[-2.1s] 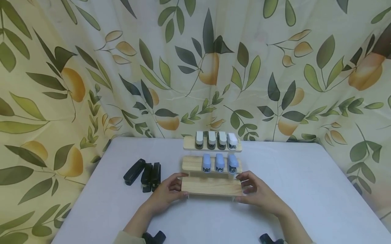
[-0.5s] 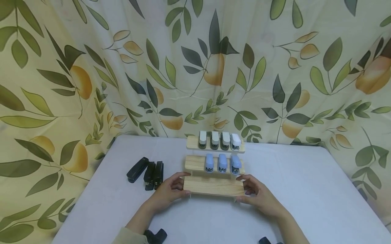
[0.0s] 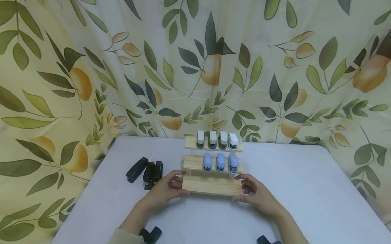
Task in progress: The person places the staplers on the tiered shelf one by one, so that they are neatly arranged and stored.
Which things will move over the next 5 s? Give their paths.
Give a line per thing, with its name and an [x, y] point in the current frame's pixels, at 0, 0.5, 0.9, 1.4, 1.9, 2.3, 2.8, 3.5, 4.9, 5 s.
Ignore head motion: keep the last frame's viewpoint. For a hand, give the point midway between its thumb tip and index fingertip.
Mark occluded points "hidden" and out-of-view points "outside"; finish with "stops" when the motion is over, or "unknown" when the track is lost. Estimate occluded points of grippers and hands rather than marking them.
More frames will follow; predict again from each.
left hand: [194, 182] [179, 173] [156, 162] [145, 166] [144, 169] [145, 171] [145, 170] [148, 171] [145, 168] [145, 167]

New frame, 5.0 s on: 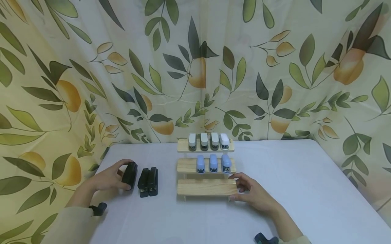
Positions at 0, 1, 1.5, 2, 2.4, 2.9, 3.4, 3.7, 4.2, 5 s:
glossy black stapler: [129, 176] [139, 170] [147, 170] [153, 174] [160, 177] [169, 184] [174, 189] [181, 191] [191, 193] [199, 193]
left hand: [140, 174] [149, 168] [157, 169] [164, 173] [170, 176] [180, 183] [186, 189] [193, 191] [204, 191] [211, 191]

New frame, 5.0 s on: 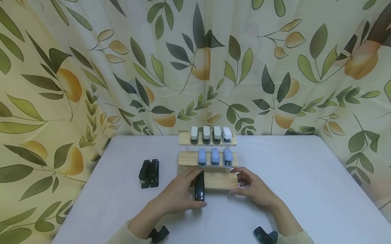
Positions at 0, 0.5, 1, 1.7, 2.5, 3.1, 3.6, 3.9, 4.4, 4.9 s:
glossy black stapler: [200, 186] [202, 184] [208, 183] [219, 182] stops
left hand: [212, 185] [215, 185] [220, 185] [231, 184] [232, 185] [217, 182] [190, 174] [168, 168] [157, 168] [155, 168]

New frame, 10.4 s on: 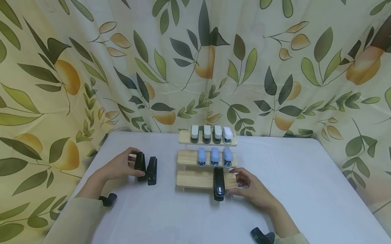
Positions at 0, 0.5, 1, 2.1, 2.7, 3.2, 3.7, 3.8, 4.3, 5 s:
black stapler: [141, 166] [140, 165] [148, 166] [174, 187] [184, 189] [191, 191] [194, 191] [194, 191] [198, 190] [198, 187]
left hand: [150, 162] [151, 161] [159, 163] [186, 182] [196, 184] [204, 185] [207, 186] [208, 185] [210, 182] [209, 182]

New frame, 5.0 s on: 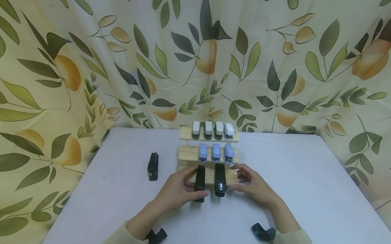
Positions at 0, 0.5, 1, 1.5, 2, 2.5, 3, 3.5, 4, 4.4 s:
left hand: [210, 178] [212, 176] [214, 174] [216, 173] [215, 174] [214, 174] [201, 175] [179, 167] [162, 159] [158, 161]

